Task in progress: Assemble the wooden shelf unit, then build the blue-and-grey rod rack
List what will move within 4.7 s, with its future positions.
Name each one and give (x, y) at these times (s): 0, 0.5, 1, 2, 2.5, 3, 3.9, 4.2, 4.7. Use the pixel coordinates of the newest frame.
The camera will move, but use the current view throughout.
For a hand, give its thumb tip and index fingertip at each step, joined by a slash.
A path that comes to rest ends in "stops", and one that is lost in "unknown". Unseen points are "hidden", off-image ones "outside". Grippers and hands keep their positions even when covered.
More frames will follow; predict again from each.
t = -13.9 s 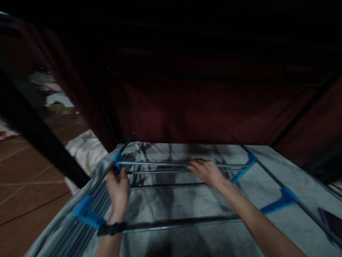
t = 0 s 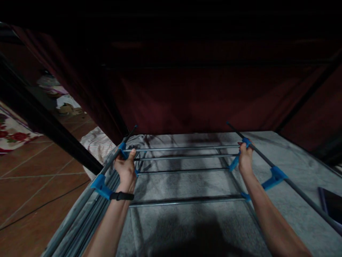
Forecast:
right hand: (245, 144)/(245, 141) (244, 146)/(242, 140) (240, 148)/(240, 145) (240, 146)/(240, 144) (239, 145)/(240, 144) (238, 143)/(240, 142) (237, 148)/(239, 147) stops

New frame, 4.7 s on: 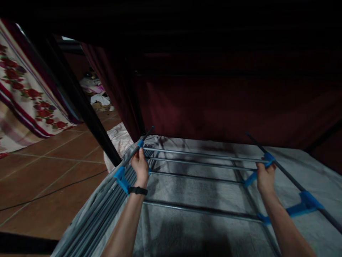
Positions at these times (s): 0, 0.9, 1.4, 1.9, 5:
left hand: (140, 149)/(142, 148) (143, 147)/(140, 146) (143, 157)/(144, 154) unknown
right hand: (257, 162)/(260, 160) (259, 160)/(261, 157) (255, 169)/(256, 170) (256, 169)/(254, 168) (236, 193)/(243, 183)

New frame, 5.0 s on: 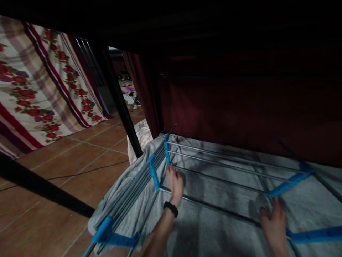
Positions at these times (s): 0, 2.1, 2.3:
right hand: (259, 207)/(269, 198) (223, 236)/(214, 221) (224, 236)/(214, 221)

